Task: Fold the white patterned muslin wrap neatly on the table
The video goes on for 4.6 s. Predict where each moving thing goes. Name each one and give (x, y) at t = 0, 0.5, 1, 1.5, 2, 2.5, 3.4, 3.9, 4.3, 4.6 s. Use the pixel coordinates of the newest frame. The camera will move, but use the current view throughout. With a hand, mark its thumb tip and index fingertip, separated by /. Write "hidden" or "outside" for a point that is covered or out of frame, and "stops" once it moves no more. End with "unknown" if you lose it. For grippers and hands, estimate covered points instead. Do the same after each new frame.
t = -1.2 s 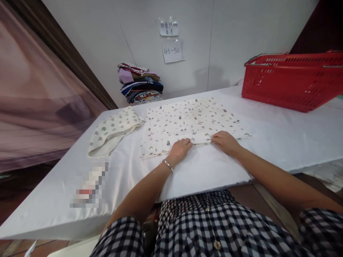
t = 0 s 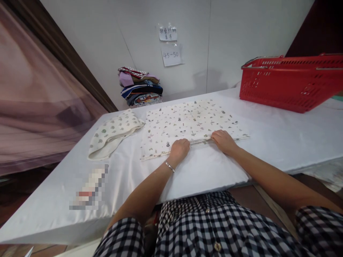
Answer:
left hand: (187, 144)/(188, 146) (201, 146)/(202, 147) (201, 148)/(203, 149) (202, 146)/(202, 147) (193, 151)/(195, 152) (193, 149)/(195, 150) (193, 148)/(194, 150) (196, 151)/(195, 151) stops
right hand: (212, 138)/(211, 140) (213, 138)/(211, 140) (212, 141)/(210, 142) (213, 143)/(210, 143) stops

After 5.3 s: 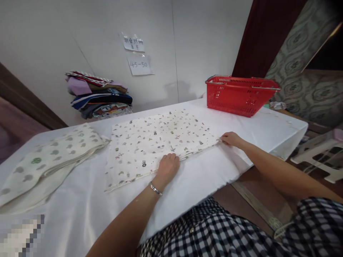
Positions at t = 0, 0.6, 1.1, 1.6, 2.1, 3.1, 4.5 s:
white patterned muslin wrap: (162, 140) (162, 140) (163, 140) (162, 140) (163, 140) (167, 139) (170, 140)
left hand: (175, 161)/(177, 163) (176, 161)/(177, 163) (178, 162)/(179, 164) (178, 162)/(181, 160) (178, 161)/(181, 160) (180, 161)/(181, 160) (161, 170)/(164, 168)
right hand: (220, 138)/(222, 142) (216, 136)/(220, 138) (221, 139)/(221, 139) (219, 139)/(216, 139) (219, 142)/(215, 143) (200, 155)/(195, 154) (181, 163)/(180, 163)

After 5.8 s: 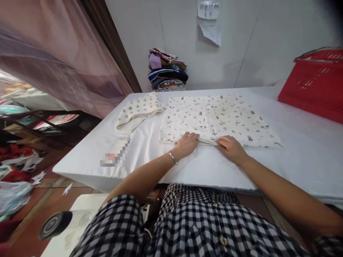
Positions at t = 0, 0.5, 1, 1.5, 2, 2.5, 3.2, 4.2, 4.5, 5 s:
left hand: (196, 142)/(194, 145) (194, 145)/(195, 147) (194, 146)/(195, 148) (195, 145)/(196, 147) (192, 145)/(191, 147) (184, 145)/(186, 147) (184, 145)/(186, 146) (175, 146)/(176, 148) (173, 145)/(174, 146) (168, 147)/(170, 149)
right hand: (217, 145)/(215, 146) (216, 146)/(214, 145) (217, 146)/(214, 145) (205, 143)/(203, 143) (203, 145)/(202, 144) (202, 145)/(202, 146) (191, 145)/(191, 145) stops

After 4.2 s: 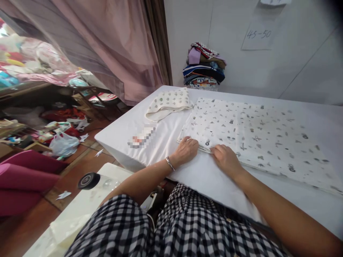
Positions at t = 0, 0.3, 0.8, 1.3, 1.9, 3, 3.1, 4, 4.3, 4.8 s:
left hand: (195, 148)/(196, 149) (193, 146)/(194, 147) (188, 146)/(189, 149) (189, 147)/(189, 150) (179, 145)/(181, 148) (171, 142)/(174, 141) (171, 141)/(174, 140) (174, 145)/(177, 146) (175, 145)/(177, 146) (173, 143)/(175, 144)
right hand: (212, 153)/(211, 153) (212, 152)/(211, 152) (213, 153)/(210, 151) (198, 148)/(197, 149) (197, 147)/(196, 146) (197, 149)/(192, 145) stops

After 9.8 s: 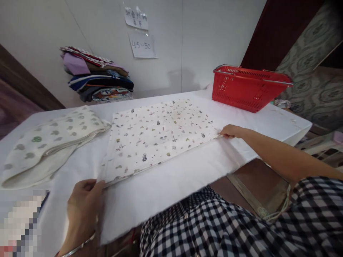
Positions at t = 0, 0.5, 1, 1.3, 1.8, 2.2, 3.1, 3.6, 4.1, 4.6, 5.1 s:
white patterned muslin wrap: (162, 132) (165, 133) (165, 133) (167, 133) (167, 134) (168, 134) (167, 133) (167, 135) (170, 129) stops
right hand: (217, 134)/(224, 135) (225, 132)/(226, 133) (223, 131)/(223, 132) (211, 143)/(207, 142) (209, 139)/(205, 141) (208, 138)/(203, 139) (203, 144)/(200, 145) (203, 144)/(203, 148) (210, 145)/(212, 152) (200, 149)/(199, 151) (200, 152)/(198, 156)

